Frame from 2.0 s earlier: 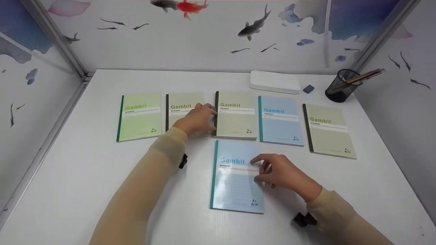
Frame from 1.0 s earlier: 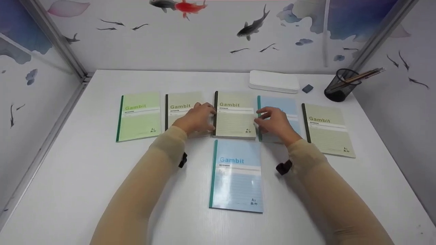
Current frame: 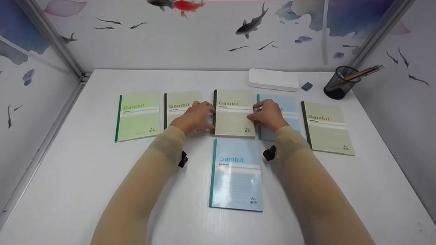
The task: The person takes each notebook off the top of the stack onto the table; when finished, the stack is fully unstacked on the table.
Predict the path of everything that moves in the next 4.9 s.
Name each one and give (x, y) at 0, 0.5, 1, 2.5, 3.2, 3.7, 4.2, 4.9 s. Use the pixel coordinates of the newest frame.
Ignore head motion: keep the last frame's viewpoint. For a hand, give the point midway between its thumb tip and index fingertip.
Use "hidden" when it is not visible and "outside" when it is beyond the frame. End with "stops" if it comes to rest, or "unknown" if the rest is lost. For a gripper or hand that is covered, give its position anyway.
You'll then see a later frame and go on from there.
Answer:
olive Gambit notebook with dark spine: (234, 114) (235, 114) (238, 112) (275, 143) (297, 162) (292, 175) (291, 178) (289, 177)
right hand: (254, 113) (255, 112) (258, 111) (298, 139) (319, 160) (315, 172) (312, 173) (308, 173)

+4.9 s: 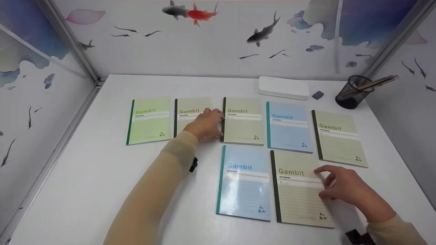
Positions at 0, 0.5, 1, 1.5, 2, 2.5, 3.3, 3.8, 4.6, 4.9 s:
left hand: (227, 127) (227, 127) (227, 127) (226, 127) (226, 126) (227, 124) (230, 122) (229, 116) (229, 113) (223, 113)
right hand: (318, 183) (297, 161) (275, 142) (264, 128) stops

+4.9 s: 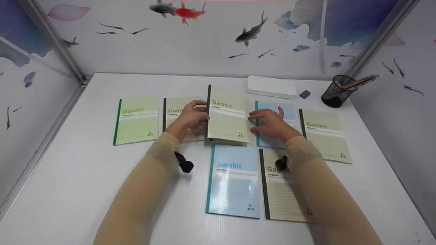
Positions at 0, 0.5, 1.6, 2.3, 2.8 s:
olive Gambit notebook with dark spine: (230, 115) (215, 122) (181, 173) (181, 177) (180, 178)
left hand: (212, 112) (197, 119) (162, 169) (165, 173) (166, 175)

